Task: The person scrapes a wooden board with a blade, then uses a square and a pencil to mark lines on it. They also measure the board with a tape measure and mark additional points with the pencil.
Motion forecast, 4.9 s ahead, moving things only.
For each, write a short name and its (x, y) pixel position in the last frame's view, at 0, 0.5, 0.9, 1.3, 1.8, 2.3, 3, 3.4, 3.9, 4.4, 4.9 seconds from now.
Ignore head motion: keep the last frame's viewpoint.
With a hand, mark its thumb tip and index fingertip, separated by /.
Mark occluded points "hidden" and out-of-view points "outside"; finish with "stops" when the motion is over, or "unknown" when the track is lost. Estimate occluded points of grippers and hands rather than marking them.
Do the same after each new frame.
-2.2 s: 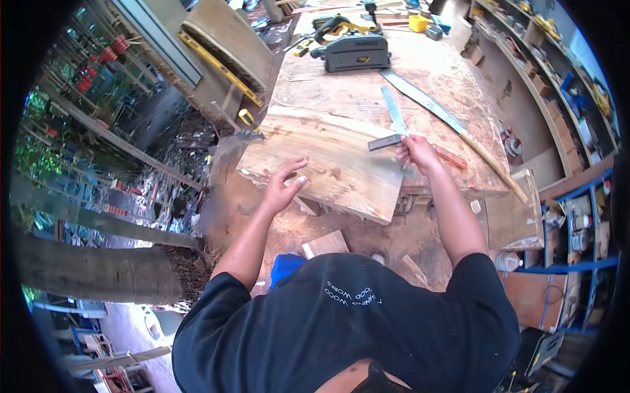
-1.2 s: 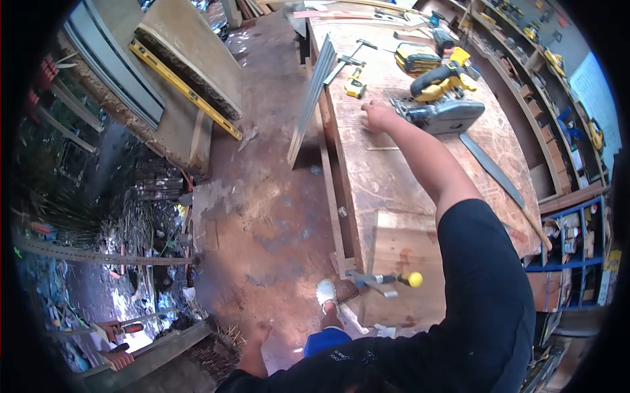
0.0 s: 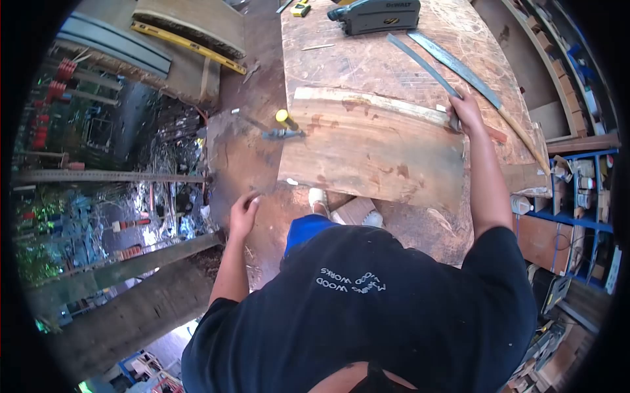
steel try square with dark handle: (429, 71) (448, 179) (460, 184) (463, 189) (462, 189) (463, 188) (438, 180) (330, 183) (264, 178) (261, 189) (303, 200)
left hand: (257, 200)/(256, 194) (424, 233)/(444, 211) (427, 229)/(449, 218) (429, 222)/(449, 214) (429, 220)/(450, 214) (430, 220)/(450, 214) (410, 232)/(423, 214) (329, 236)/(330, 211) (271, 212)/(272, 208) (268, 218)/(273, 212) (270, 232)/(282, 220)
right hand: (450, 100)/(453, 89) (459, 208)/(456, 208) (457, 210)/(450, 209) (446, 217)/(439, 216) (448, 215)/(442, 211) (448, 216)/(442, 212) (429, 222)/(427, 214) (340, 230)/(338, 212) (285, 225)/(278, 213) (280, 231)/(275, 219) (307, 247)/(309, 234)

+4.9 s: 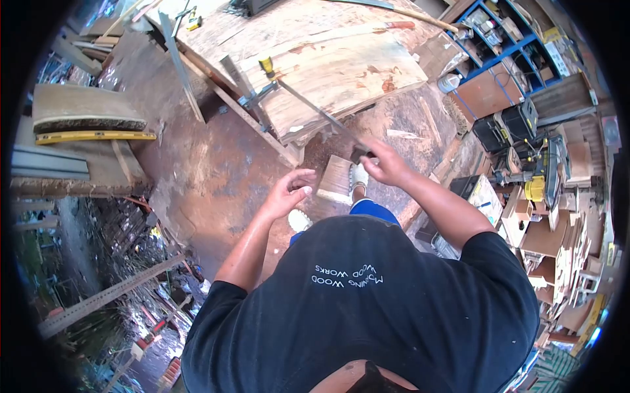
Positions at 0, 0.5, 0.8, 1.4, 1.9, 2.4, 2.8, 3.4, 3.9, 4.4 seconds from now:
steel try square with dark handle: (328, 118) (417, 73) (412, 62) stops
left hand: (310, 190)/(312, 171) (386, 125)/(390, 108) (416, 100)/(418, 73) (418, 93)/(422, 72) unknown
right hand: (363, 159)/(356, 144) (420, 101)/(417, 101) (419, 87)/(416, 86) (424, 84)/(417, 84) stops

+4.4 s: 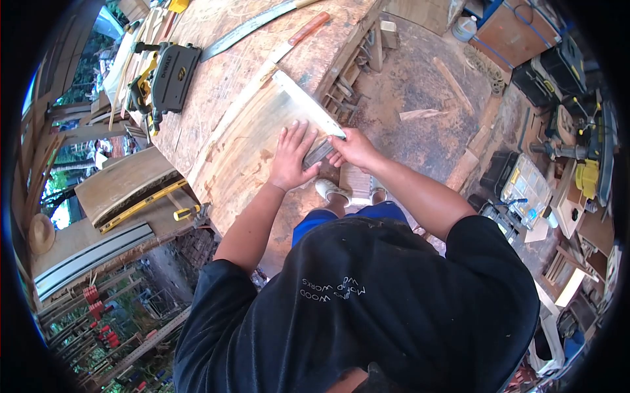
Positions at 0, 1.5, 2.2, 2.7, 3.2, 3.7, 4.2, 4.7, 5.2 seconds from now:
steel try square with dark handle: (313, 106) (312, 106) (313, 106) (312, 105) (285, 83) (222, 65) stops
yellow tape measure: (154, 128) (154, 128) (154, 128) (154, 128) (154, 128) (154, 128) (154, 128) (155, 135) (176, 156)
right hand: (329, 138)/(326, 142) (330, 137)/(326, 143) (330, 139)/(327, 145) (330, 140)/(327, 145) (296, 113)/(300, 118) (227, 69)/(236, 69) (160, 147)/(157, 142) (156, 140)/(149, 132) (172, 169)/(177, 155)

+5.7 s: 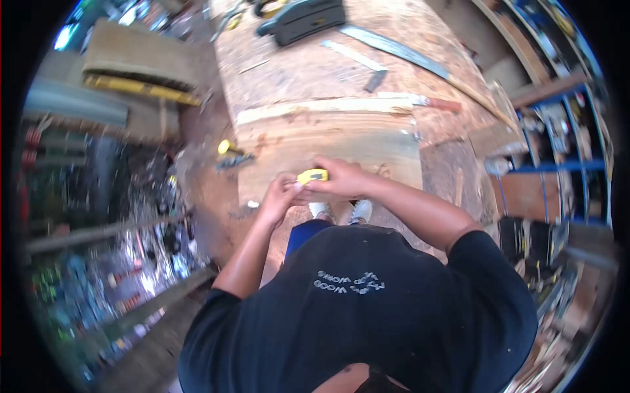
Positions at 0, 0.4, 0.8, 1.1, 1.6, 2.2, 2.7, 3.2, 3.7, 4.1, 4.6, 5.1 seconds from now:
yellow tape measure: (313, 178) (422, 167) (455, 173) (454, 177) (453, 179) (417, 146) (409, 73) (403, 74) stops
left hand: (299, 183)/(299, 181) (227, 187)/(229, 195) (239, 177)/(236, 189) (238, 177)/(236, 189) (237, 178)/(233, 186) (297, 182)/(298, 179) (237, 218)/(235, 212) (178, 156)/(200, 153) (181, 158)/(206, 159) (177, 168)/(202, 164) (172, 159)/(198, 161) (178, 142)/(198, 149)
right hand: (310, 186)/(313, 171) (422, 181)/(407, 162) (460, 187)/(449, 165) (459, 188)/(450, 167) (460, 190)/(451, 170) (415, 152)/(416, 130) (371, 60)/(382, 47) (210, 140)/(217, 141) (213, 132)/(217, 146) (209, 139)/(217, 153) (210, 132)/(211, 142) (222, 134)/(222, 145)

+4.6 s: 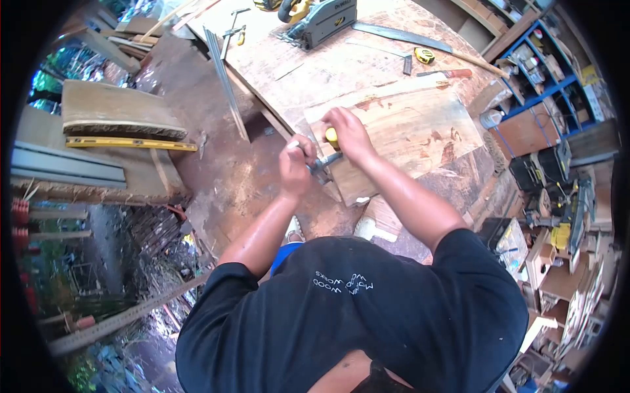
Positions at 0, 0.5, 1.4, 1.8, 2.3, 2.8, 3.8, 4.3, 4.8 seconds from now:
bar clamp with yellow handle: (321, 159) (330, 154) (218, 33) (243, 28) (253, 33) stops
live-edge wooden board: (404, 133) (404, 133) (404, 133) (401, 141) (400, 143) (397, 137) (376, 143) (362, 141) (362, 139)
left hand: (288, 151)/(310, 154) (296, 125)/(307, 139) outside/(189, 3) outside (247, 3)/(246, 2) (302, 140)/(311, 138) (342, 83)/(336, 62) (317, 83)/(316, 63) (313, 104)/(336, 74)
right hand: (327, 113)/(316, 131) (335, 117)/(324, 136) (367, 129)/(379, 130) (380, 181)/(385, 199) (369, 176)/(377, 194) (448, 140)/(460, 155) (391, 231)/(409, 228) (379, 225)/(396, 225) (423, 82)/(430, 72)

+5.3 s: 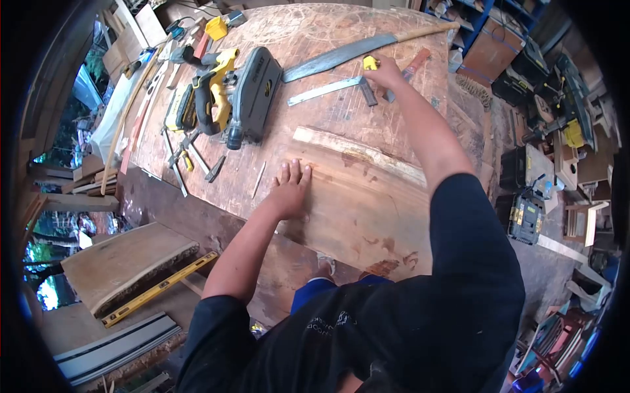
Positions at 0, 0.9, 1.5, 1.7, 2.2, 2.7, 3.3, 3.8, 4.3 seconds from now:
steel try square with dark handle: (331, 88) (331, 88) (331, 88) (331, 88) (331, 88) (331, 88) (331, 88) (330, 88) (302, 110)
yellow tape measure: (371, 65) (452, 295) (466, 300) (465, 299) (463, 298) (382, 286) (230, 187) stops
left hand: (303, 220)/(307, 168) (271, 168)/(270, 167) (262, 209)/(260, 210) (261, 212)/(259, 212) (260, 209)/(258, 211) (311, 263)/(321, 240) (233, 200)/(222, 176) (245, 229)/(235, 212) (240, 234)/(237, 215)
right hand: (370, 70)/(371, 62) (448, 302)/(454, 276) (460, 315)/(463, 293) (463, 318)/(464, 297) (462, 318)/(463, 298) (369, 302)/(383, 262) (310, 214)/(320, 188) (365, 99)/(370, 93) (337, 135)/(342, 134)

